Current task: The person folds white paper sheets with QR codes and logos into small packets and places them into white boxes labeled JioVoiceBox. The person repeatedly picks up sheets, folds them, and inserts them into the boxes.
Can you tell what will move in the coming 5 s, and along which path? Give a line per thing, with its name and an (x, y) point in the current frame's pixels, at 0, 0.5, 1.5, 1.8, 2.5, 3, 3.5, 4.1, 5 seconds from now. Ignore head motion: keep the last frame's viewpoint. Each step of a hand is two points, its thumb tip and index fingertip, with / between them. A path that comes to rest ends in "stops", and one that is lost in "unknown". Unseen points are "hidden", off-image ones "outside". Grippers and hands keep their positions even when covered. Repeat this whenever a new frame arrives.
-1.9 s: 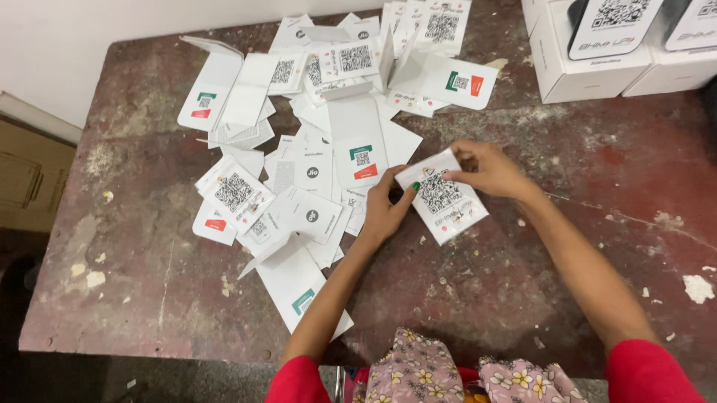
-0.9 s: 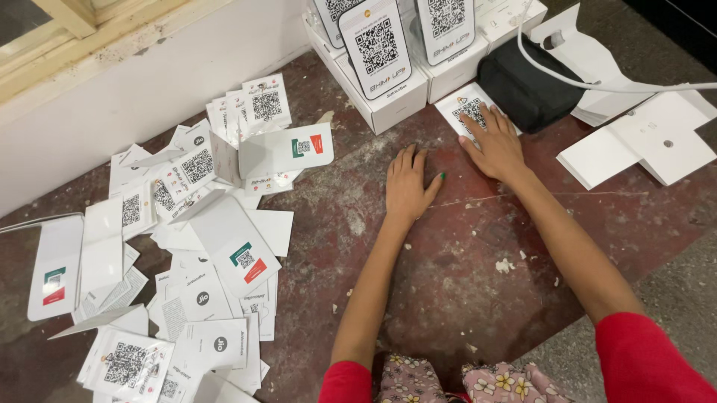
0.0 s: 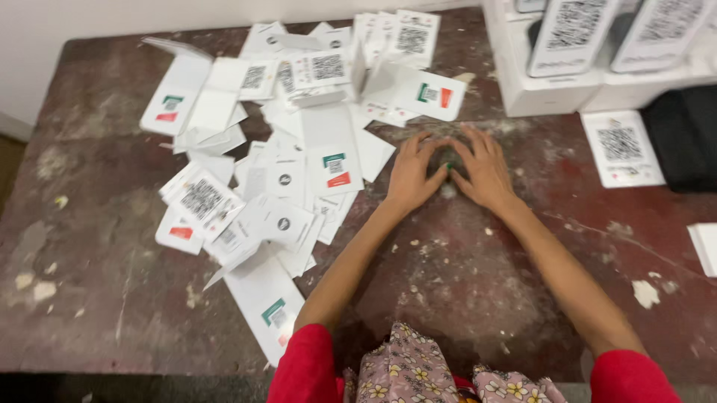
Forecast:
QR code card in plastic sleeve: (203, 200) (203, 200) (205, 191) (207, 186) (234, 175) (240, 184) (243, 177) (242, 178) (260, 191)
left hand: (445, 167)/(440, 141) (293, 207)/(278, 187) (293, 208)/(269, 186) (298, 211)/(272, 186) (316, 221)/(306, 196) (318, 222)/(304, 190) (319, 221)/(303, 189) (318, 223)/(304, 190) (320, 220)/(309, 199)
right hand: (452, 172)/(452, 138) (304, 222)/(287, 195) (214, 230)/(197, 193) (230, 204)/(216, 185) (263, 199)/(264, 191) (267, 201)/(265, 195) (269, 196)/(268, 190) (268, 198)/(266, 190) (279, 196)/(271, 187)

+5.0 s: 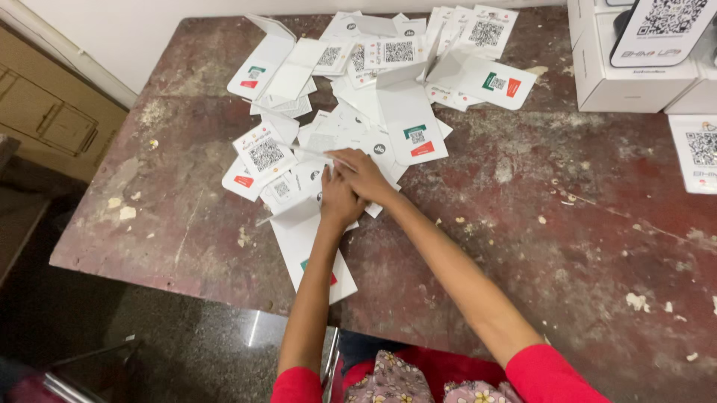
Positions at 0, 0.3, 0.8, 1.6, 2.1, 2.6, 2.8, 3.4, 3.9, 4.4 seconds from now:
QR code card in plastic sleeve: (319, 157) (366, 112) (499, 125) outside outside outside outside outside outside outside
left hand: (369, 190)/(362, 170) (372, 185)/(361, 159) (478, 143)/(483, 135) (650, 169)/(649, 129) (649, 168)/(649, 133) (648, 166)/(649, 132) (646, 167)/(648, 132) (647, 166)/(649, 132) (649, 164)/(652, 129) (531, 131)/(535, 104)
right hand: (337, 158)/(331, 150) (387, 140)/(388, 141) (504, 163)/(518, 137) (684, 163)/outside (704, 157)/outside (716, 147)/outside (714, 146)/outside (716, 143)/outside (716, 138)/outside (544, 122)/(548, 98)

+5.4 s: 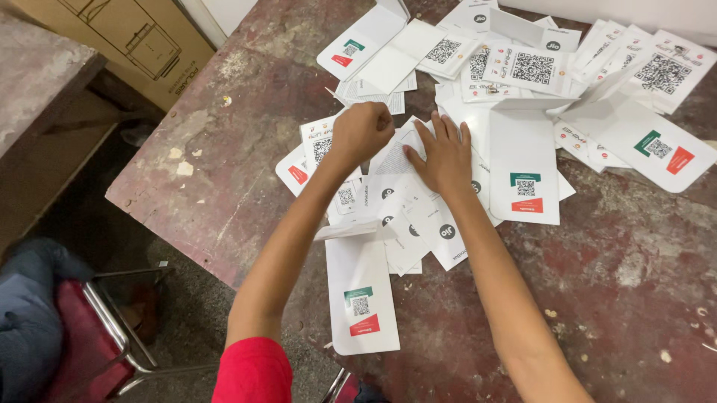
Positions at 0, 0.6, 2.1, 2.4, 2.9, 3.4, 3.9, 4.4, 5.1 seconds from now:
QR code card in plastic sleeve: (327, 146) (338, 144) (693, 246) outside outside outside outside outside hidden
left hand: (387, 124)/(380, 131) (347, 138)/(323, 117) (685, 218)/(690, 137) outside outside outside outside outside (462, 146)/(454, 123)
right hand: (405, 150)/(417, 121) (389, 168)/(397, 134) (633, 256)/outside outside outside outside outside outside (473, 165)/(475, 141)

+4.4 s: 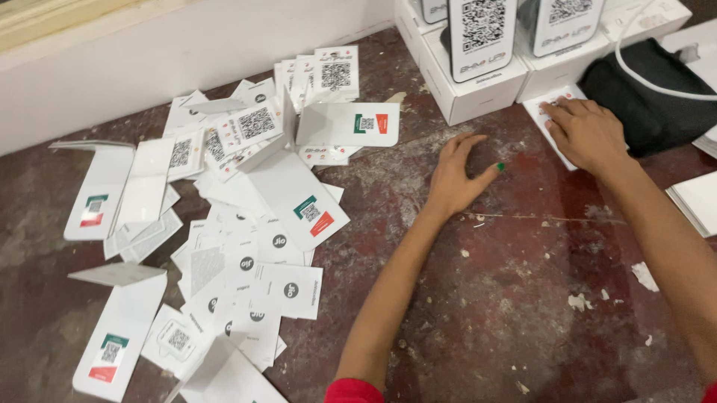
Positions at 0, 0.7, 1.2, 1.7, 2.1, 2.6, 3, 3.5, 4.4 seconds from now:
QR code card in plastic sleeve: (566, 123) hidden hidden hidden hidden hidden hidden hidden (575, 153)
QR code card in plastic sleeve: (180, 153) (180, 153) (180, 153) (180, 153) (179, 159) (190, 165) (192, 169) (172, 163) (402, 145)
left hand: (496, 170)/(481, 137) (235, 226)/(213, 216) (219, 179)/(203, 162) (228, 174)/(201, 166) (213, 177)/(192, 166) (209, 185)/(194, 166) (202, 173)/(197, 167) (113, 160)/(108, 152) (367, 141)/(366, 121)
right hand: (546, 124)/(545, 110) (252, 235)/(237, 218) (239, 219)/(231, 194) (238, 221)/(233, 194) (238, 221)/(233, 193) (238, 221)/(232, 195) (237, 222)/(233, 196) (243, 219)/(242, 198) (399, 182)/(392, 119)

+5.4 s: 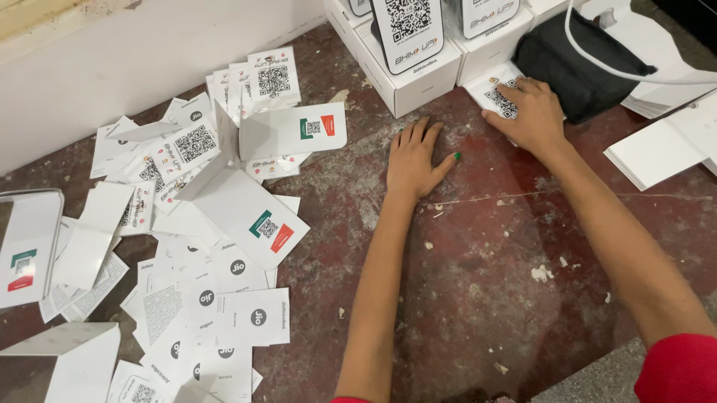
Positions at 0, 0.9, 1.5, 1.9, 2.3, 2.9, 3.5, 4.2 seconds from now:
QR code card in plastic sleeve: (130, 209) (130, 209) (130, 209) (130, 209) (130, 209) (122, 220) (127, 233) (134, 231)
left hand: (454, 157)/(437, 122) (450, 160)/(431, 124) (203, 221)/(200, 216) (171, 225)/(154, 217) (182, 220)/(156, 216) (166, 225)/(135, 218) (164, 239)/(145, 224) (166, 241)/(157, 232)
right hand: (485, 116)/(502, 87) (479, 109)/(492, 91) (246, 230)/(236, 219) (196, 251)/(182, 224) (199, 251)/(185, 222) (196, 251)/(174, 217) (196, 249)/(179, 223) (183, 241)/(153, 207)

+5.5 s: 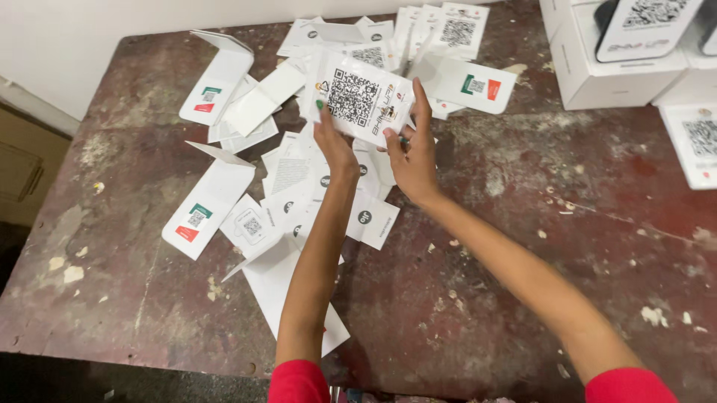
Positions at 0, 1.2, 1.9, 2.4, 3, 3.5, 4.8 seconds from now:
QR code card in plastic sleeve: (355, 98) outside outside (712, 134) hidden hidden hidden
left hand: (328, 109)/(332, 101) (630, 192)/(623, 145) (631, 189)/(626, 143) (617, 182)/(612, 140) (421, 149)/(414, 126) (412, 153)/(404, 130) (410, 151)/(403, 130)
right hand: (387, 134)/(418, 87) (701, 176)/outside (693, 149)/outside (680, 145)/(707, 135) (443, 126)/(450, 117) (439, 125)/(446, 114) (442, 123)/(441, 118)

